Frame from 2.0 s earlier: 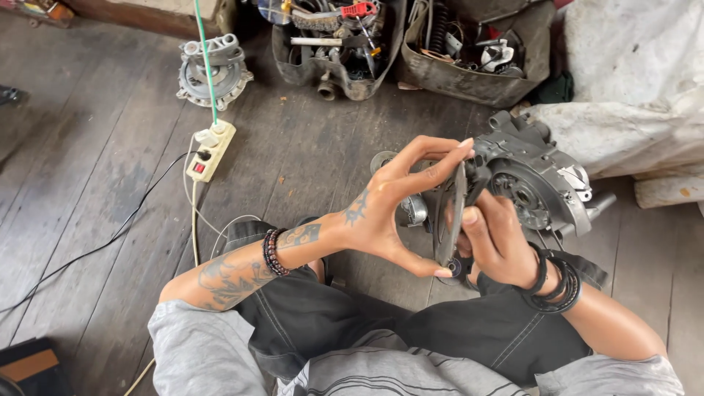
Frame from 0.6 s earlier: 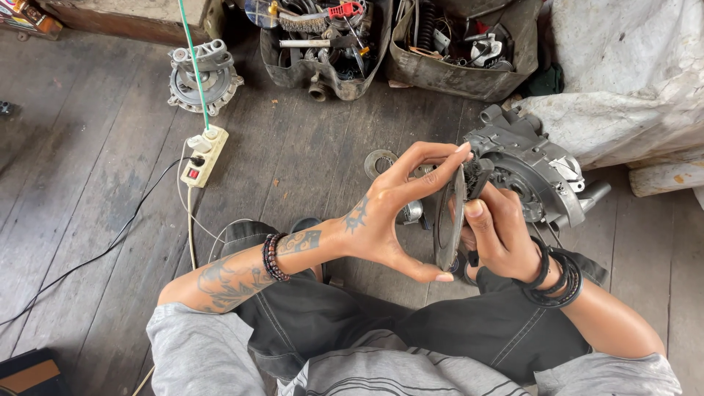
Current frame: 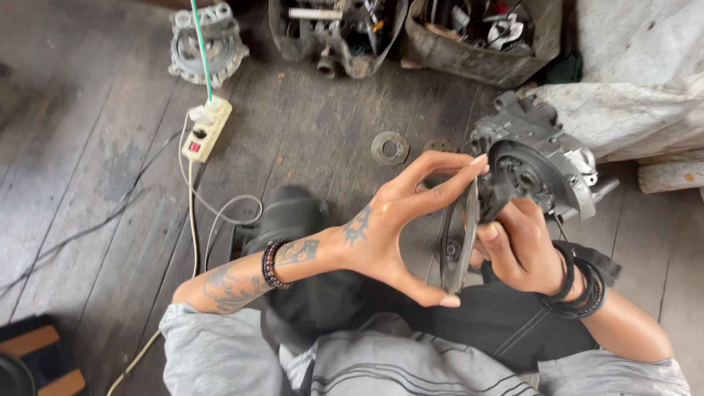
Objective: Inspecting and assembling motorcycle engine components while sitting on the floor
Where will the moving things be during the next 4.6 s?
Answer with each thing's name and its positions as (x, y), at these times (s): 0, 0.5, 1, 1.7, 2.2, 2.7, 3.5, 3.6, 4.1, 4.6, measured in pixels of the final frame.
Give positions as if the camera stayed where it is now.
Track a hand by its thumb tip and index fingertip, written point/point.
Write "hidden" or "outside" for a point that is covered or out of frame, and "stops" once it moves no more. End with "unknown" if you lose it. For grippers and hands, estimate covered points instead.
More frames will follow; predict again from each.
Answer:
flat metal clutch ring: (463, 235) (443, 295) (414, 292) (415, 288) (435, 252) (469, 220) (448, 216) (448, 219) stops
black cleaning brush: (493, 198) (474, 273) (444, 277) (446, 272) (461, 225) (488, 165) (456, 193) (458, 204) (461, 183) (457, 215)
left hand: (453, 297)/(482, 164) (447, 352)/(450, 243) (423, 348)/(414, 240) (429, 346)/(413, 239) (434, 308)/(452, 194) (470, 281)/(491, 143) (444, 262)/(470, 158) (444, 267)/(473, 158) (441, 265)/(475, 165) (445, 268)/(479, 164)
right hand: (481, 223)/(479, 236) (469, 291)/(470, 295) (438, 291)/(446, 296) (438, 287)/(450, 296) (457, 239)/(458, 245) (492, 182)/(478, 210) (452, 213)/(441, 231) (450, 223)/(449, 243) (457, 203)/(449, 227) (451, 231)/(452, 256)

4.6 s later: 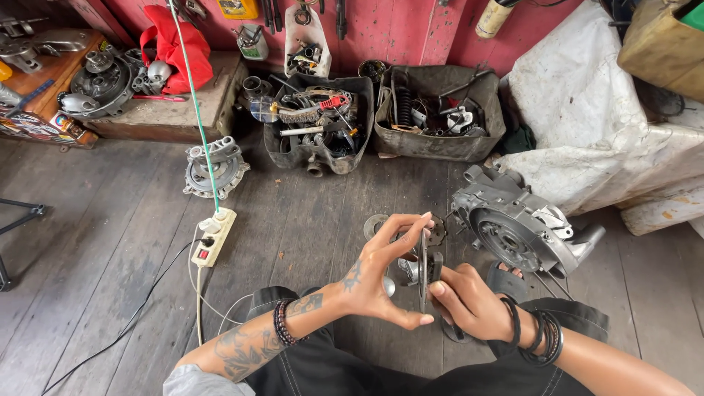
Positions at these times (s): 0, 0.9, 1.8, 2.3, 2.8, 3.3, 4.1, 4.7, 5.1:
flat metal clutch ring: (424, 271) (425, 278) (425, 283) (426, 282) (424, 284) (421, 286) (425, 285) (426, 285) (422, 278)
black cleaning brush: (435, 267) (439, 253) (439, 258) (440, 272) (441, 258) (439, 284) (440, 283) (442, 274) (435, 268)
left hand: (428, 317)/(433, 218) (426, 325)/(437, 231) (420, 327)/(438, 231) (425, 328)/(439, 231) (426, 332)/(437, 232) (421, 331)/(437, 233) (424, 333)/(438, 235) (426, 332)/(437, 236) (424, 326)/(431, 229)
right hand: (431, 283)/(440, 307) (438, 268)/(445, 290) (436, 274)/(442, 295) (440, 288)/(448, 300) (436, 277)/(452, 296) (438, 296)/(441, 302) (441, 298)/(446, 310) (438, 289)/(445, 310) (431, 283)/(444, 307)

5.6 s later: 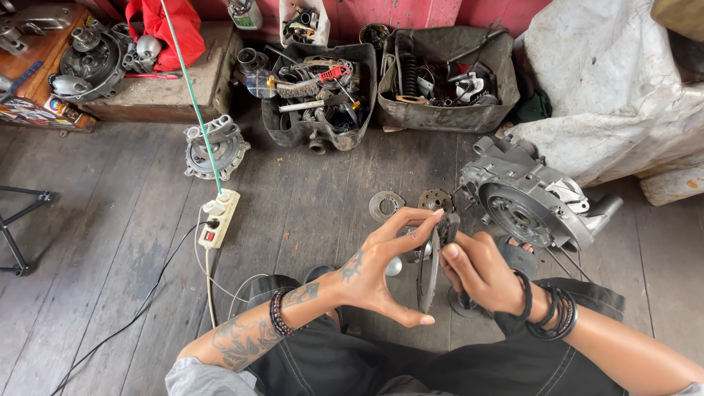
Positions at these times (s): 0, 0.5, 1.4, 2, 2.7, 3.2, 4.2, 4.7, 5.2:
flat metal clutch ring: (429, 270) (424, 265) (425, 271) (416, 265) (421, 265) (417, 261) (414, 267) (417, 268) (414, 261)
black cleaning brush: (449, 228) (440, 237) (445, 222) (430, 230) (437, 231) (432, 232) (427, 250) (430, 256) (425, 264)
left hand: (425, 317)/(443, 216) (423, 313)/(438, 215) (424, 316)/(438, 218) (413, 313)/(429, 213) (420, 310)/(430, 213) (417, 307)/(429, 208) (412, 313)/(431, 216) (415, 316)/(433, 217) (413, 305)/(429, 213)
right hand: (446, 246)/(451, 269) (437, 253)/(444, 278) (446, 239)/(444, 266) (429, 246)/(438, 272) (433, 247)/(435, 270) (430, 246)/(438, 269) (430, 266)/(433, 277) (432, 275)/(438, 285) (427, 276)/(432, 285)

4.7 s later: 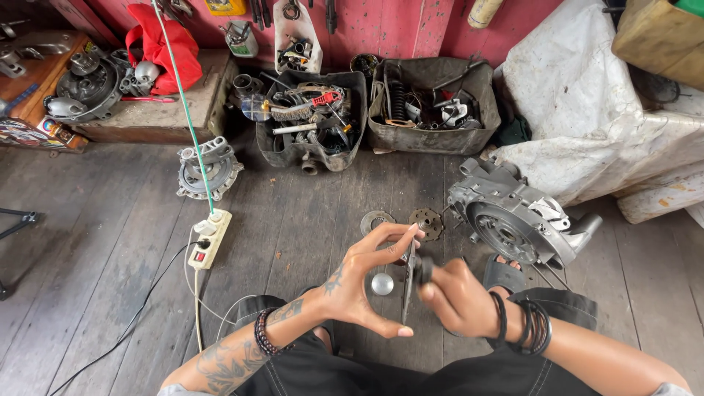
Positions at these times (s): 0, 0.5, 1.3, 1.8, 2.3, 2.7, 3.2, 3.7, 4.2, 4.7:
flat metal clutch ring: (408, 282) (406, 275) (408, 279) (406, 240) (442, 242) (445, 254) (408, 264) (444, 255) (432, 263) (440, 266)
black cleaning brush: (422, 271) (418, 278) (423, 256) (420, 265) (459, 258) (491, 246) (459, 250) (460, 240) (444, 282) (459, 235)
left hand: (408, 330)/(423, 232) (406, 319)/(419, 228) (407, 326)/(422, 233) (416, 287)/(411, 196) (433, 284)/(418, 195) (446, 304)/(456, 208) (417, 319)/(423, 216) (456, 313)/(457, 201) (442, 322)/(444, 208) (445, 329)/(452, 213)
right hand: (424, 289)/(431, 299) (419, 290)/(425, 300) (423, 271)/(431, 285) (409, 311)/(395, 267) (428, 290)/(434, 279) (488, 264)/(462, 247) (473, 251)/(452, 267) (467, 257)/(455, 260) (452, 289)/(447, 302) (468, 250)/(452, 259)

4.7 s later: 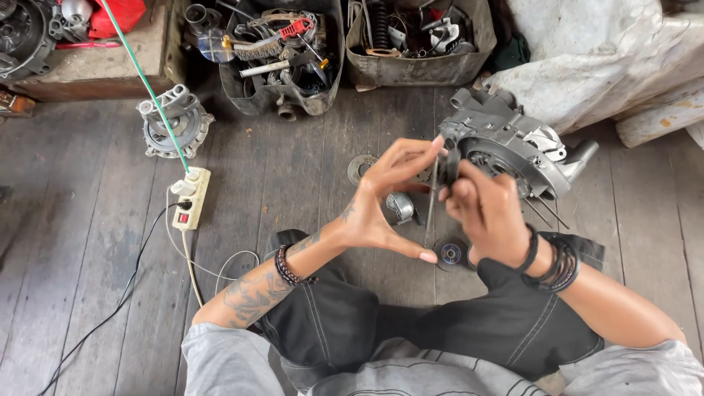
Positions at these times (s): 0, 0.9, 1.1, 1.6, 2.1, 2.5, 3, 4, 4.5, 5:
flat metal clutch ring: (431, 201) (426, 204) (421, 198) (382, 158) (382, 156) (364, 146) (398, 172) (415, 185) (421, 216) (408, 230)
black cleaning brush: (450, 165) (447, 182) (433, 222) (415, 207) (418, 197) (414, 206) (428, 217) (459, 199) (454, 205) (436, 185)
left hand: (438, 264)/(442, 141) (424, 269)/(446, 144) (418, 265)/(437, 143) (395, 216)/(375, 95) (403, 217)/(369, 104) (379, 201)/(347, 88) (425, 237)/(390, 125) (420, 258)/(414, 135) (423, 283)/(432, 172) (417, 286)/(413, 178)
right hand: (461, 180)/(442, 192) (458, 195)/(455, 206) (436, 228)/(438, 222) (426, 216)/(436, 221) (434, 204)/(435, 210) (427, 213)/(439, 221) (441, 223)/(443, 226) (471, 197)/(463, 190) (453, 226)/(462, 191) (442, 203)/(445, 171)

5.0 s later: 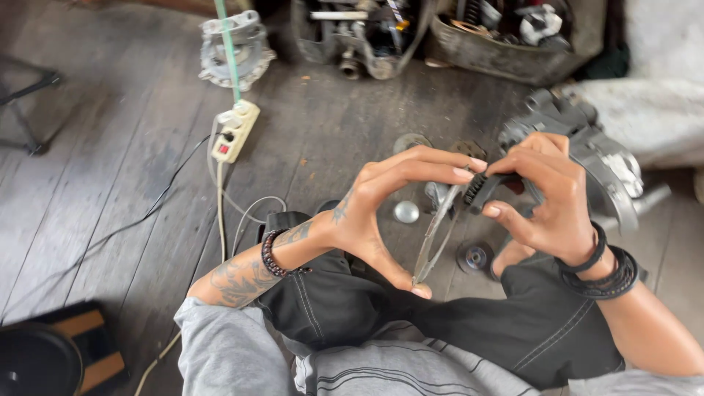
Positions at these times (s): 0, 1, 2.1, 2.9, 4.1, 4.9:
flat metal clutch ring: (440, 231) (444, 233) (552, 207) (565, 184) (544, 159) (529, 178)
black cleaning brush: (480, 191) (471, 190) (554, 225) (569, 187) (606, 181) (602, 167)
left hand: (432, 290)/(463, 179) (441, 291)/(458, 181) (539, 251)/(625, 163) (553, 254)/(599, 124) (551, 231)/(554, 100) (538, 253)/(548, 117)
right hand: (480, 211)/(493, 179) (469, 208)/(477, 182) (577, 181)/(566, 191) (578, 202)/(567, 215) (618, 195)/(573, 206) (567, 198)/(545, 198)

